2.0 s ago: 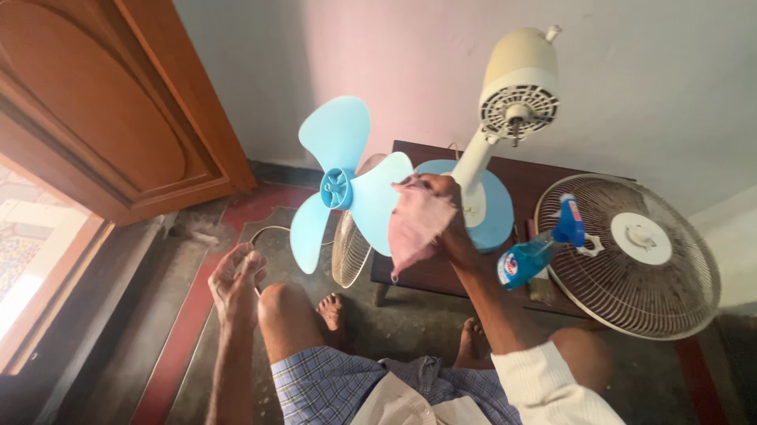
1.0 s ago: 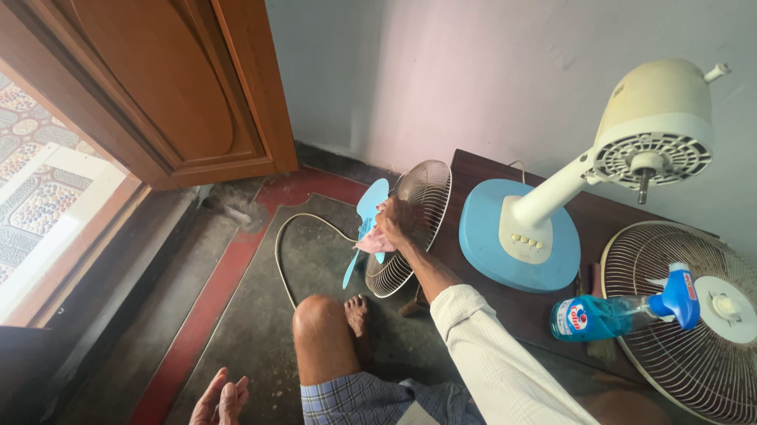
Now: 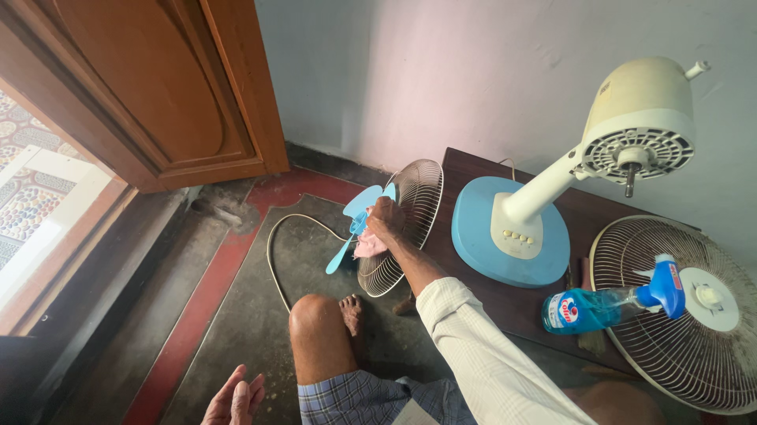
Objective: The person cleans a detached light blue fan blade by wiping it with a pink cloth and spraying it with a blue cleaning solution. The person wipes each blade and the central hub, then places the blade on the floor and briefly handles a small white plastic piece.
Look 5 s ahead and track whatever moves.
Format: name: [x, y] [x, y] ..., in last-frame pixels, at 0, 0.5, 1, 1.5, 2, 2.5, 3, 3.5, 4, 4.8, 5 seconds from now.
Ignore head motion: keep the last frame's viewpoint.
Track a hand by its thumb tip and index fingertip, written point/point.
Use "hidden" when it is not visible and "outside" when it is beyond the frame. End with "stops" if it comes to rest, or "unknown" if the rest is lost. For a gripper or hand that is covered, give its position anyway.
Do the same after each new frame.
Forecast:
light blue fan blade: [360, 222] [357, 222] [396, 229] stops
pink cloth: [370, 243] [369, 241] [478, 315] [494, 397] [452, 378] [444, 381] [467, 398] [469, 402] [477, 408] [498, 295] [493, 286]
white plastic ring nut: [670, 299] [670, 299] [670, 299] [670, 299] [670, 299] [670, 299] [670, 299] [670, 299] [670, 299] [674, 298] [669, 347]
paintbrush with red handle: [589, 328] [589, 328] [589, 328] [589, 328] [589, 328] [589, 328] [590, 318] [608, 315] [736, 310] [751, 330] [751, 330]
left hand: [240, 373]/[240, 362] [256, 373]/[245, 362] [494, 334]/[478, 301] [525, 395]/[515, 376] [473, 372]/[468, 364] [463, 365]/[453, 363] [483, 381]/[479, 371] [482, 390]/[481, 379] [491, 383]/[485, 387] [506, 261]/[475, 260] [496, 262]/[455, 249]
right hand: [370, 206]/[383, 206] [368, 207]/[372, 198] [518, 326]/[493, 305] [744, 387]/outside [740, 384]/[734, 390] [734, 391]/[752, 405] [609, 339]/[634, 331] [638, 342]/[653, 326] [748, 346]/outside [691, 301]/[723, 286] [699, 355]/[727, 354]

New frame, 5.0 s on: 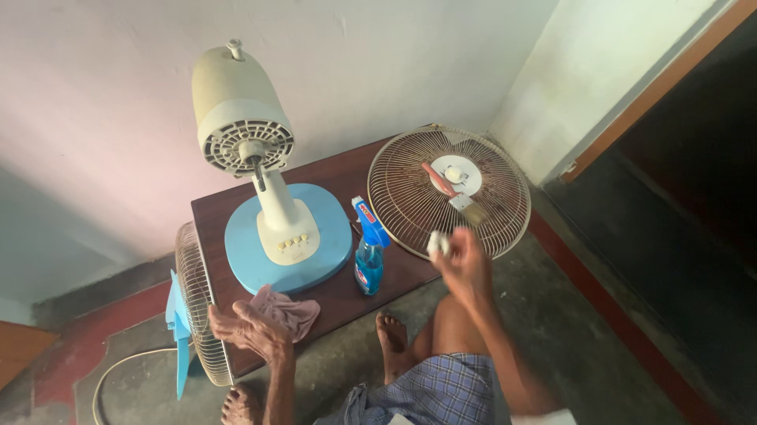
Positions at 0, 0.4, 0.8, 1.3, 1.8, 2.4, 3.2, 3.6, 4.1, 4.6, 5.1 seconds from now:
white plastic ring nut: [439, 244] [379, 323] [313, 331] [232, 331] [94, 365] outside outside outside outside [15, 363] [16, 365]
blue spray bottle: [369, 254] [369, 254] [369, 254] [380, 264] [196, 394] outside outside outside outside [138, 414] [147, 414]
left hand: [240, 304]/[216, 310] [257, 306]/[230, 304] [315, 334]/[305, 309] [221, 335]/[220, 314] [98, 369]/[80, 371] [6, 420]/outside outside outside outside outside/[5, 361] outside/[3, 363]
right hand: [433, 252]/[453, 233] [377, 342]/[395, 299] [339, 350]/[358, 292] [369, 249]/[383, 212] [201, 376]/[188, 327] outside/[65, 423] outside/[26, 413] outside/[44, 409] outside/[62, 397] [59, 418]/[101, 376] [66, 420]/[101, 369]

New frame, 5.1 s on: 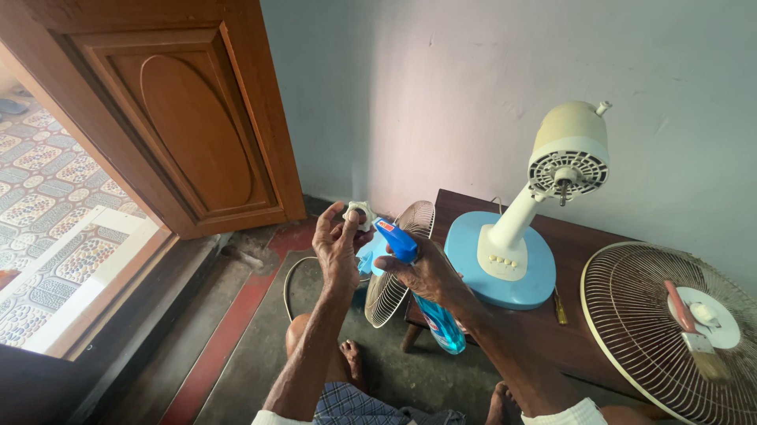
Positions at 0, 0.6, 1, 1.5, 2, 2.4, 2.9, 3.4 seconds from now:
pink cloth: [460, 299] [460, 299] [460, 299] [460, 299] [457, 293] [432, 265] [430, 272] [445, 280]
white plastic ring nut: [358, 215] [327, 227] [331, 250] [366, 252] [402, 262] hidden hidden hidden
blue spray bottle: [426, 294] [511, 295] [600, 313] [583, 311] [590, 305] stops
left hand: [352, 214]/[351, 210] [319, 230]/[318, 233] [327, 248]/[318, 253] [352, 246]/[364, 240] [385, 258]/[404, 259] [421, 285]/[429, 276] [420, 292]/[430, 293] [435, 298]/[442, 292]
right hand: [376, 262]/[389, 250] [488, 276]/[503, 240] [596, 282]/[611, 275] [569, 278]/[589, 276] [445, 320]/[464, 295] [432, 284]/[439, 265] [435, 282]/[427, 282] [450, 287]/[447, 280]

